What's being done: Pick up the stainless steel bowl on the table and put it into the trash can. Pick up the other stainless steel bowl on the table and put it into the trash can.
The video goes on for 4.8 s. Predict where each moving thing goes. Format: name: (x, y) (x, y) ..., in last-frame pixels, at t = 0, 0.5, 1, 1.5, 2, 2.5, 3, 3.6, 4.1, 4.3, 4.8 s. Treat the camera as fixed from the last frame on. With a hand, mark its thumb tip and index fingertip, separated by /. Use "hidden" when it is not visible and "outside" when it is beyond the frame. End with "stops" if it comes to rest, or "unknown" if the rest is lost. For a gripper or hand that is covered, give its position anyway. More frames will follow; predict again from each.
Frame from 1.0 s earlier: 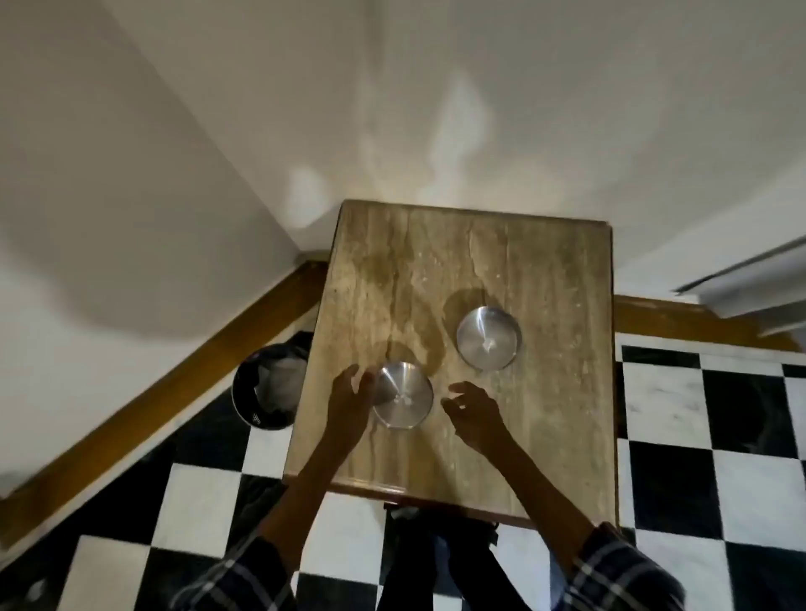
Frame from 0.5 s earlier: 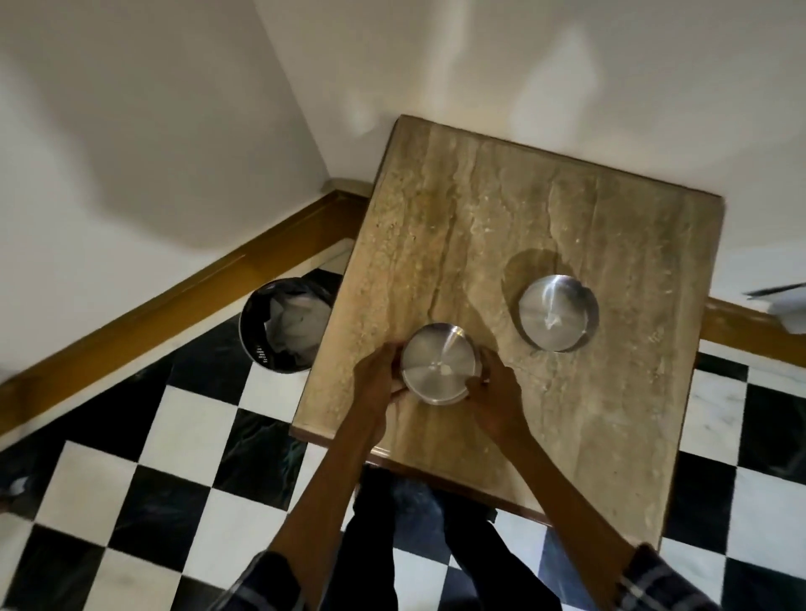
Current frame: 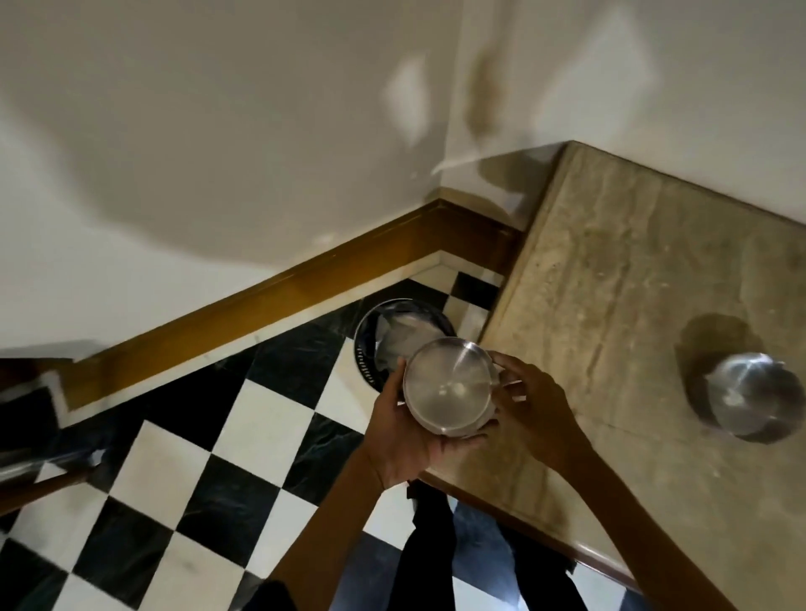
stainless steel bowl: (450, 387) (394, 338) (397, 341) (406, 349) (407, 348) (409, 350) (563, 428) (618, 423) stops
stainless steel bowl: (754, 397) (754, 397) (754, 397) (754, 397) (754, 397) (754, 397) (754, 397) (754, 397) (754, 397) (738, 396) (707, 408)
left hand: (413, 362)/(471, 382) (402, 337)/(407, 327) (424, 381)/(386, 307) (430, 389)/(396, 314) (431, 386)/(398, 312) (440, 382)/(404, 324) (528, 390)/(538, 408) (590, 404)/(574, 405) (770, 379)/(730, 355) (769, 373)/(735, 366) (714, 376)/(719, 396)
right hand: (493, 388)/(489, 355) (440, 338)/(431, 323) (398, 394)/(400, 331) (398, 417)/(402, 348) (393, 409)/(400, 342) (412, 378)/(418, 332) (604, 440)/(599, 410) (664, 457)/(659, 437) outside/(804, 432) (799, 434)/(798, 418) outside/(796, 405)

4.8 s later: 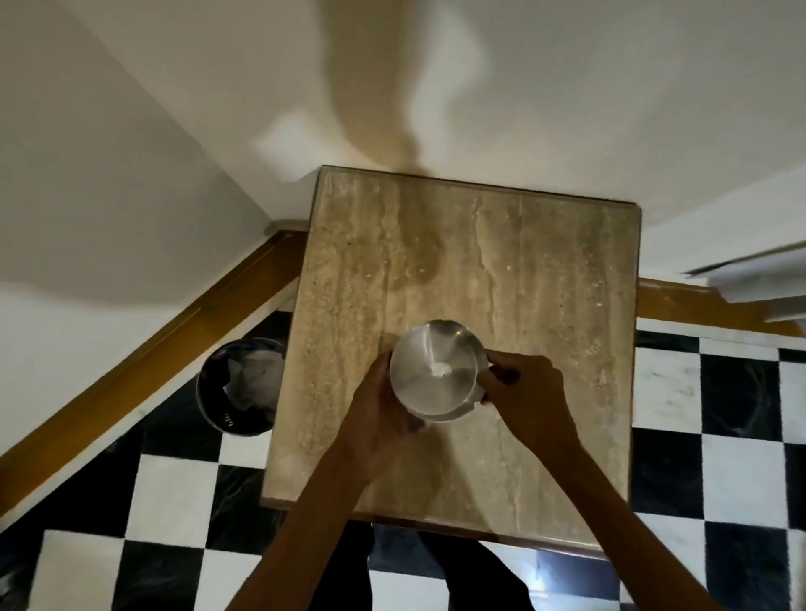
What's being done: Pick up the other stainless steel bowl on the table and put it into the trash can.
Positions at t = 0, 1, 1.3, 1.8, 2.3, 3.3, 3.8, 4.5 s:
stainless steel bowl: (438, 370) (232, 377) (232, 387) (235, 381) (230, 381) (246, 390) (441, 413) (486, 413)
left hand: (398, 351)/(428, 361) (246, 399)/(213, 353) (237, 404)/(208, 355) (242, 404)/(205, 349) (235, 404)/(197, 353) (186, 385)/(223, 367) (395, 418)/(414, 422) (450, 432)/(457, 428)
right hand: (483, 375)/(472, 352) (196, 395)/(209, 355) (205, 432)/(205, 371) (209, 438)/(200, 378) (201, 439)/(197, 379) (259, 397)/(258, 373) (475, 431)/(475, 408) (514, 438)/(518, 415)

